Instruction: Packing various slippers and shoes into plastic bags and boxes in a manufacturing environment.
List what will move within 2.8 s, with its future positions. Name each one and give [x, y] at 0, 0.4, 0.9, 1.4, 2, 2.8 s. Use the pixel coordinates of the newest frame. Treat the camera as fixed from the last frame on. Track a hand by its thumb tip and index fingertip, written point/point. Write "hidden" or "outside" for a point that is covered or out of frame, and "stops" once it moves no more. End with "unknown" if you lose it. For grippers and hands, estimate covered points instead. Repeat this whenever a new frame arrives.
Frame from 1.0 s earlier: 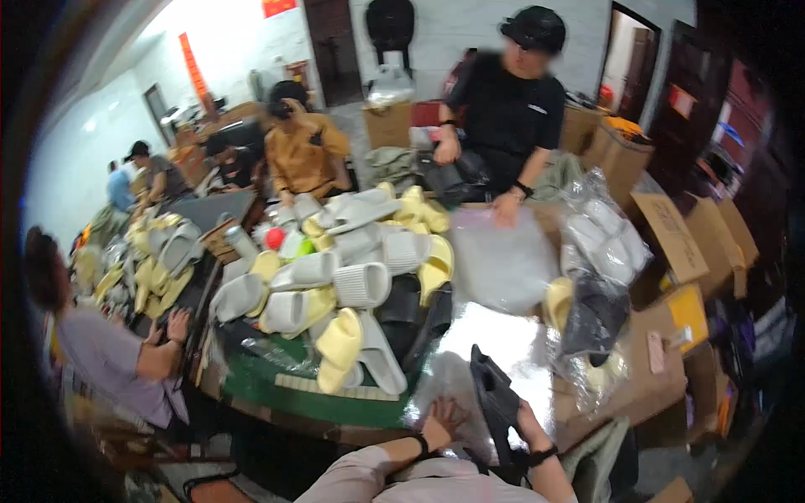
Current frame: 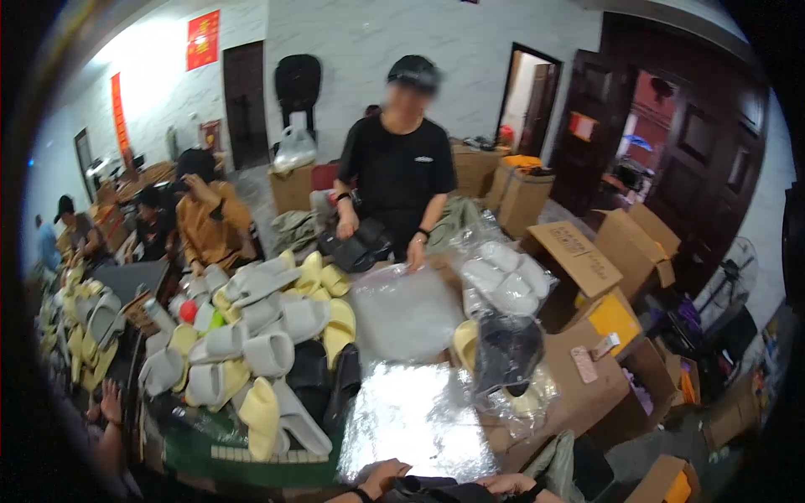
pair of black slippers: [440, 490] [452, 488] [463, 469] [447, 444] [414, 419] [412, 438]
clear plastic bag: [415, 424] [418, 418] [414, 422] [437, 432] [413, 419] [400, 437]
left hand: [408, 467]/[408, 468] [408, 460]/[413, 456] [425, 451]/[423, 450] [434, 471]/[439, 460] [443, 472]/[449, 465] [434, 437]/[436, 429]
right hand: [480, 490]/[465, 487] [486, 489]/[472, 489] [471, 480]/[470, 471] [443, 465]/[452, 459] [412, 437]/[419, 425] [454, 463]/[457, 453]

